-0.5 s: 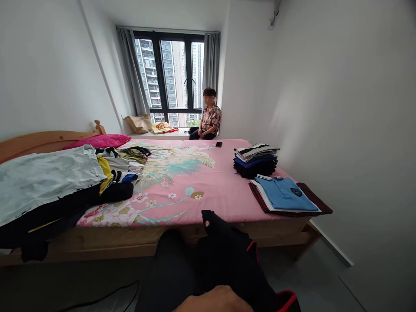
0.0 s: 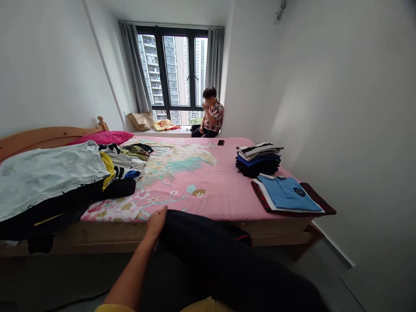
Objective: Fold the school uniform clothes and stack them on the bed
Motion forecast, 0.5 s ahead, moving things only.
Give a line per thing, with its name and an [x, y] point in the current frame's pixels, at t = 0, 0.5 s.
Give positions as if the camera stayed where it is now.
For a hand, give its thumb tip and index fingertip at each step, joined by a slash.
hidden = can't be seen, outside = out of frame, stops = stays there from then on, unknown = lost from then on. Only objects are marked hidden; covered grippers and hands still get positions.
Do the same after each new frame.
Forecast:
navy cardigan with red trim: [228, 264] [224, 252]
left hand: [169, 206]/[169, 217] [185, 201]/[188, 207]

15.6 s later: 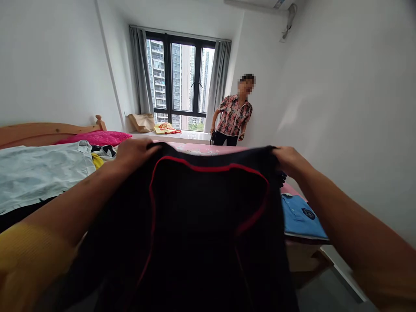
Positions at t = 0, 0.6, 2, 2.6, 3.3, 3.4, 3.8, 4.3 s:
navy cardigan with red trim: [202, 230] [195, 207] hidden [197, 213] stops
left hand: [157, 148]/[150, 144] [155, 264]/[149, 250] unknown
right hand: [268, 146]/[265, 144] [264, 257]/[265, 258] unknown

